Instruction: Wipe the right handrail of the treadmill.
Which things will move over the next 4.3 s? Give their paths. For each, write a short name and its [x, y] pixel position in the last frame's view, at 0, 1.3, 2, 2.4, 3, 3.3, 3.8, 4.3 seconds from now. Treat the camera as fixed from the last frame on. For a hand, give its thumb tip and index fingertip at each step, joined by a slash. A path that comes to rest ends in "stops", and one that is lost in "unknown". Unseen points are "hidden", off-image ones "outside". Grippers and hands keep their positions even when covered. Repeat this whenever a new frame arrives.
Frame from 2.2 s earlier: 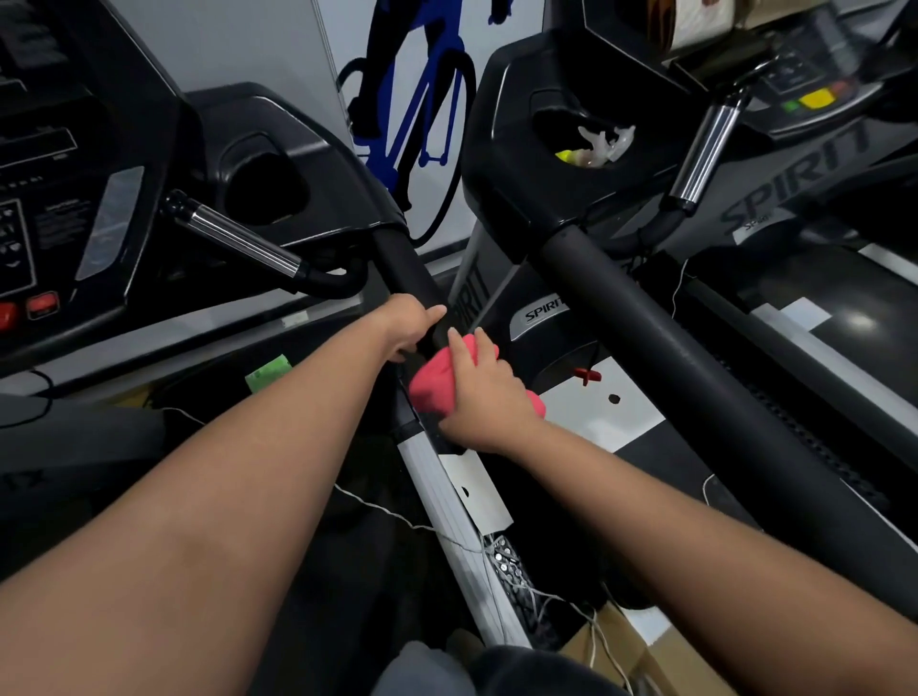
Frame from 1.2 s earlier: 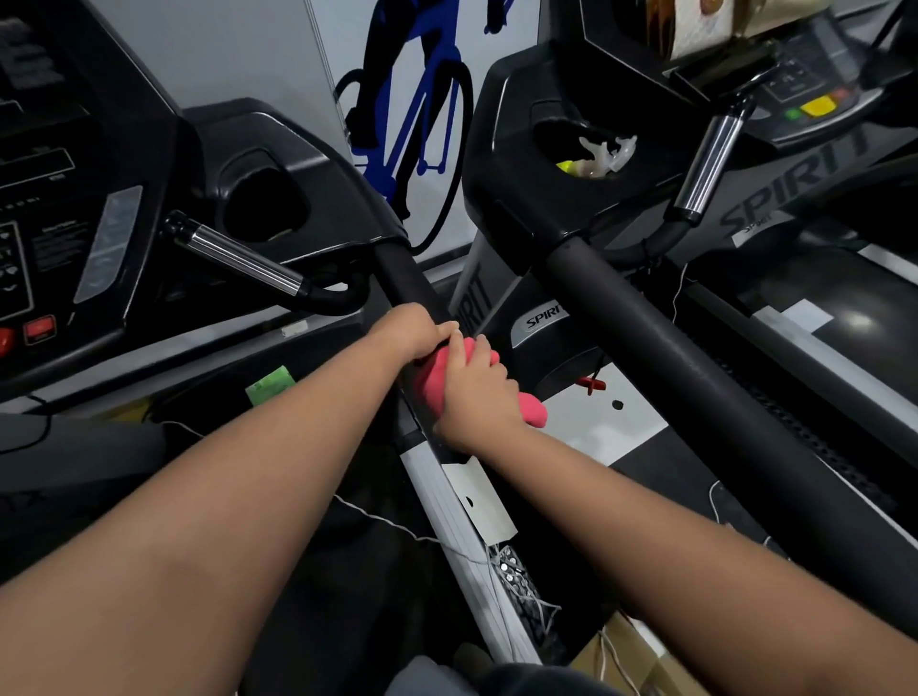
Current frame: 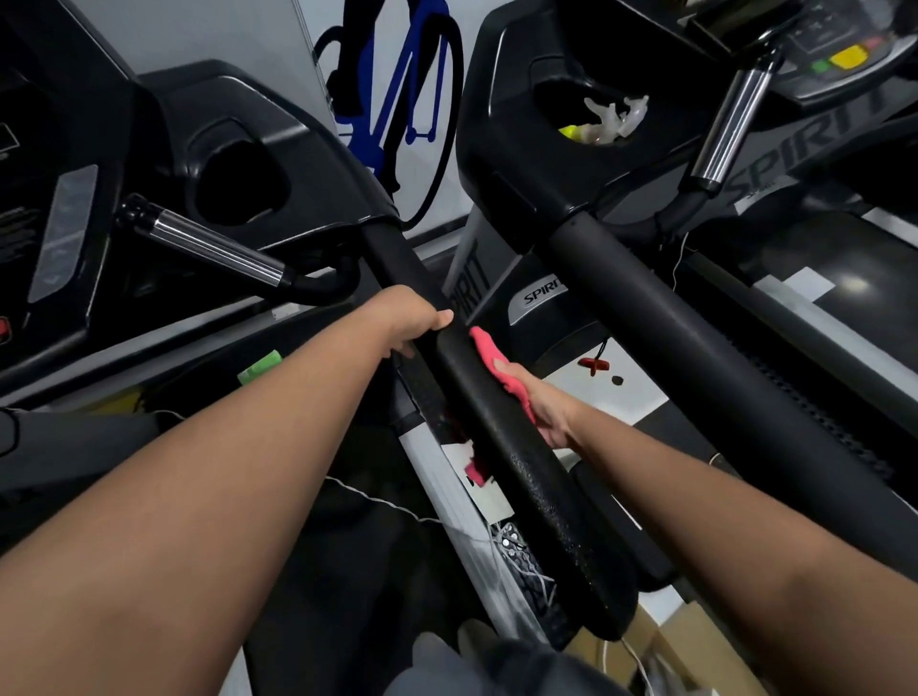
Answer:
pink cleaning cloth: [495, 364] [485, 423] [507, 428] [493, 426] [517, 403] [471, 401] [492, 423] [503, 444]
left hand: [451, 314]/[420, 325] [457, 319]/[435, 351] [454, 338]/[440, 348] [458, 345]/[418, 342] [454, 331]/[428, 340] [450, 332]/[422, 342] [500, 360]/[395, 323] [503, 364]/[410, 325]
right hand: [493, 376]/[462, 413] [480, 474]/[500, 371] [483, 471]/[489, 413] [491, 464]/[477, 374] [503, 415]/[494, 436] [455, 445]/[494, 369] [477, 467]/[519, 382] [493, 490]/[534, 398]

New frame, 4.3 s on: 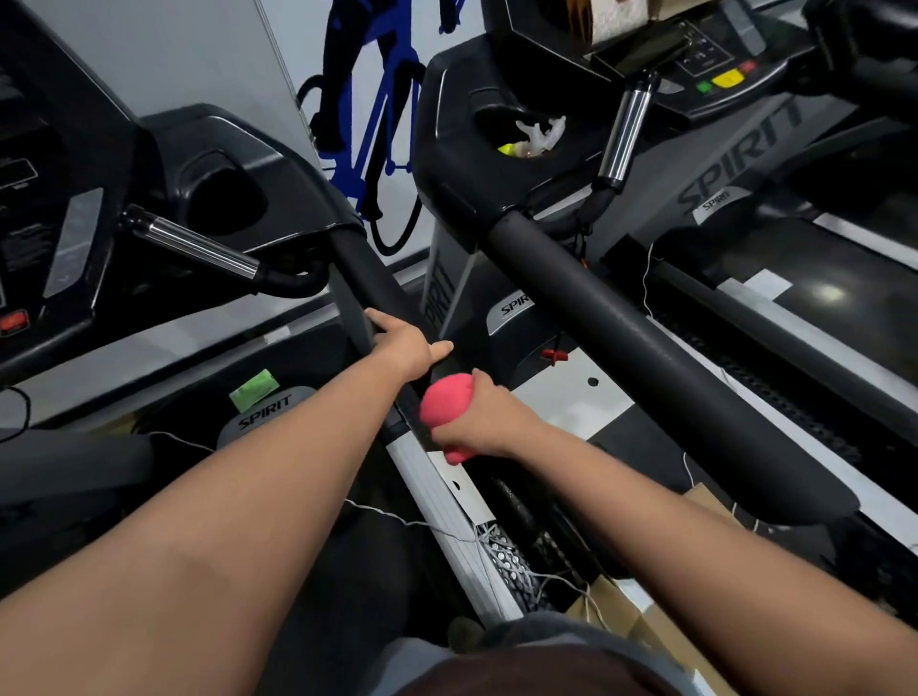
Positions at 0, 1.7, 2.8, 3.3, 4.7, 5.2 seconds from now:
pink cleaning cloth: [448, 402] [493, 409] [491, 400] [452, 429] [337, 243] [412, 366]
left hand: [449, 338]/[369, 310] [447, 342]/[373, 315] [436, 344]/[373, 319] [356, 398]/[369, 394] [222, 201]/[222, 198] [239, 210]/[239, 208]
right hand: [436, 436]/[476, 365] [467, 415]/[471, 428] [467, 377]/[461, 419] [448, 467]/[441, 378] [324, 250]/[359, 239] [403, 400]/[426, 321]

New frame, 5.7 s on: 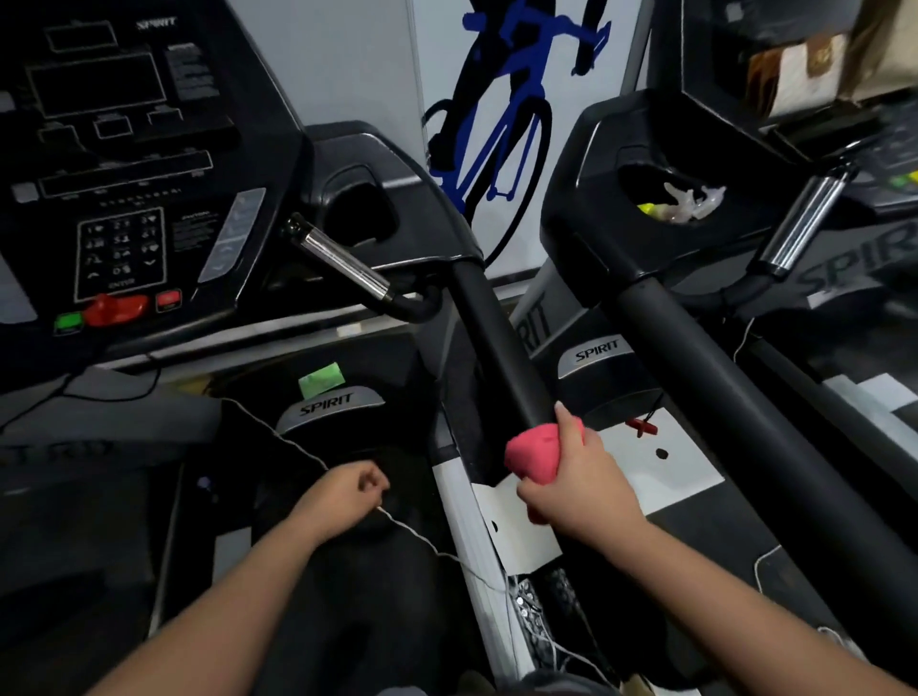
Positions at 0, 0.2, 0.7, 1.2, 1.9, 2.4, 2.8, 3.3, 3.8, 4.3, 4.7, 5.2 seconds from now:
pink cleaning cloth: [536, 452] [501, 390] [490, 300] [390, 285] [381, 269] [410, 250] [415, 227] [376, 162] [396, 183] [417, 255] [490, 241] [359, 168]
left hand: [377, 491]/[387, 494] [365, 507]/[378, 508] [327, 465]/[339, 462] [271, 283]/[281, 278] [269, 210]/[274, 202] [293, 203]/[302, 202] [323, 198]/[335, 203] [326, 206]/[331, 210] [320, 205]/[330, 206] [311, 202]/[326, 211] [303, 200]/[320, 207] [345, 142]/[339, 141]
right hand: [518, 478]/[558, 397] [486, 421]/[515, 337] [481, 294]/[494, 314] [373, 284]/[367, 265] [368, 260]/[371, 263] [403, 249]/[416, 225] [405, 215]/[429, 190] [327, 189]/[325, 144] [386, 176]/[419, 166] [379, 274]/[368, 253] [487, 246]/[490, 237] [333, 108]/[343, 123]

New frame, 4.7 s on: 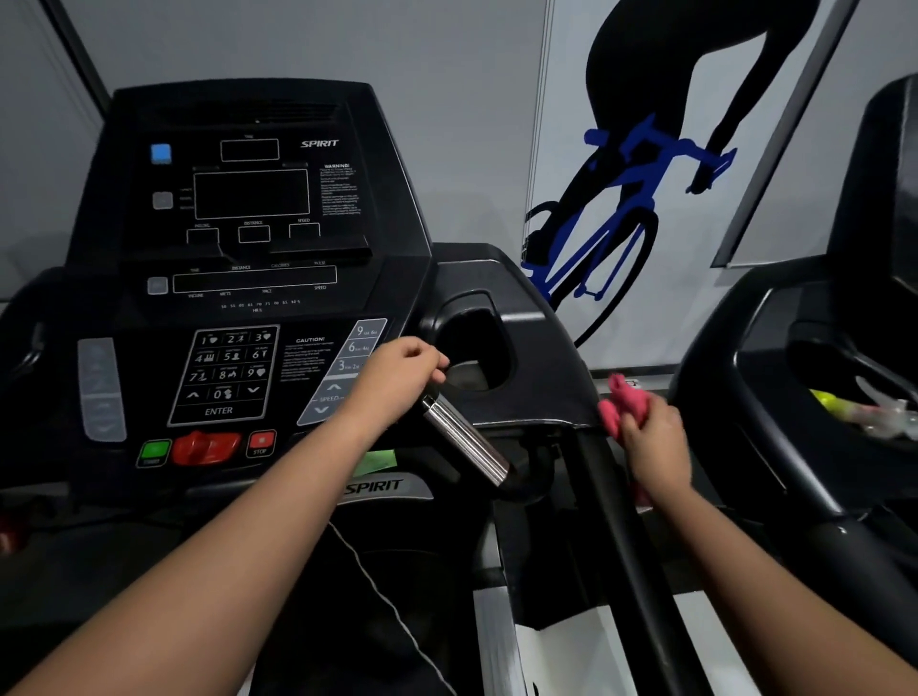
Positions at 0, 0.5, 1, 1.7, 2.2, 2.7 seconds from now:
pink cleaning cloth: [625, 408] [519, 349] [322, 313] [71, 293] [99, 298] [229, 361]
left hand: [433, 350]/[451, 361] [510, 321]/[501, 315] [282, 225]/[278, 201] [51, 213]/[71, 187] [63, 217]/[68, 246] [168, 305]/[158, 292]
right hand: [622, 415]/[624, 399] [508, 286]/[508, 292] [327, 272]/[365, 279] [20, 181]/[1, 180] [102, 242]/[123, 216] [227, 302]/[237, 280]

